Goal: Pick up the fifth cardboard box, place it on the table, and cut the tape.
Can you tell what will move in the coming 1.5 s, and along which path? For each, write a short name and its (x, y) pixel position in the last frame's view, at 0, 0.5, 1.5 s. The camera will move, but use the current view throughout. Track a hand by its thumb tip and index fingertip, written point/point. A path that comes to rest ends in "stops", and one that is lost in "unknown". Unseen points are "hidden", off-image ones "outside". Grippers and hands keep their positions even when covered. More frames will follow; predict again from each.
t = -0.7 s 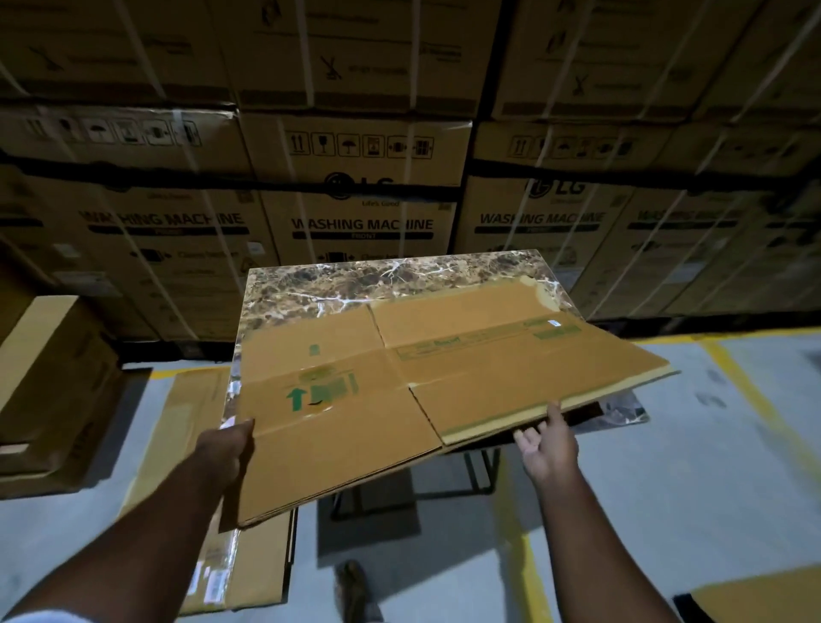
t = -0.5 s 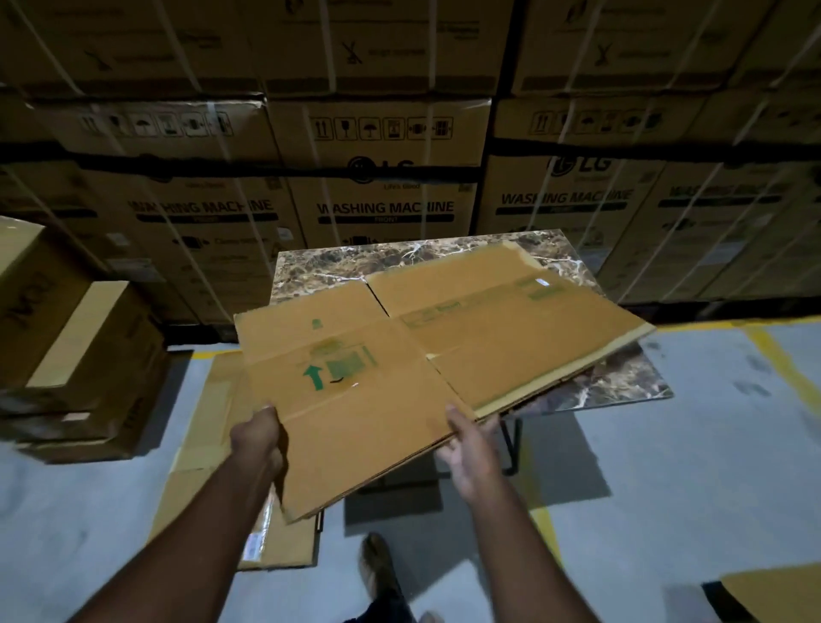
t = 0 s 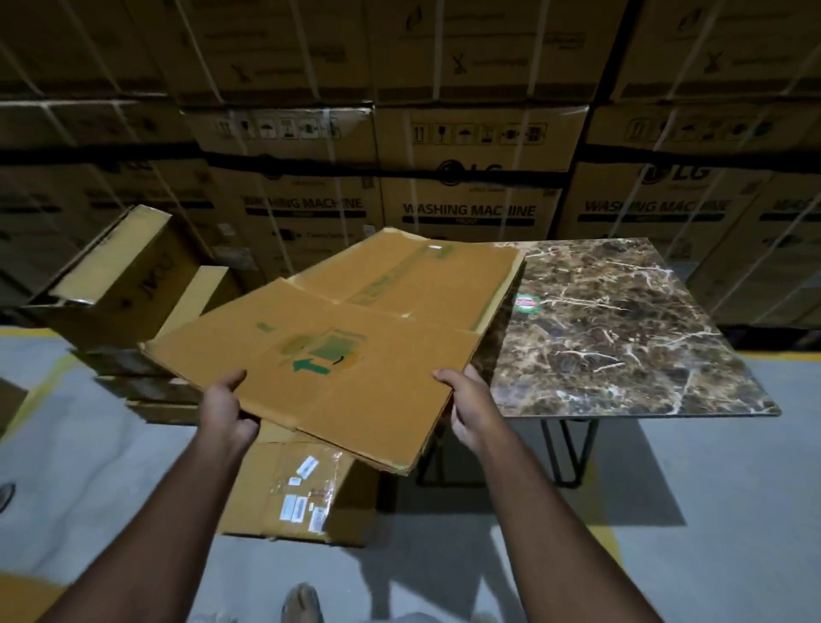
flattened cardboard box with green arrow: (366, 321) (211, 327) (253, 380)
left hand: (247, 371)/(253, 363) (120, 393)/(127, 387) (200, 420)/(200, 422)
right hand: (427, 369)/(441, 362) (266, 393)/(290, 385) (311, 414)/(309, 409)

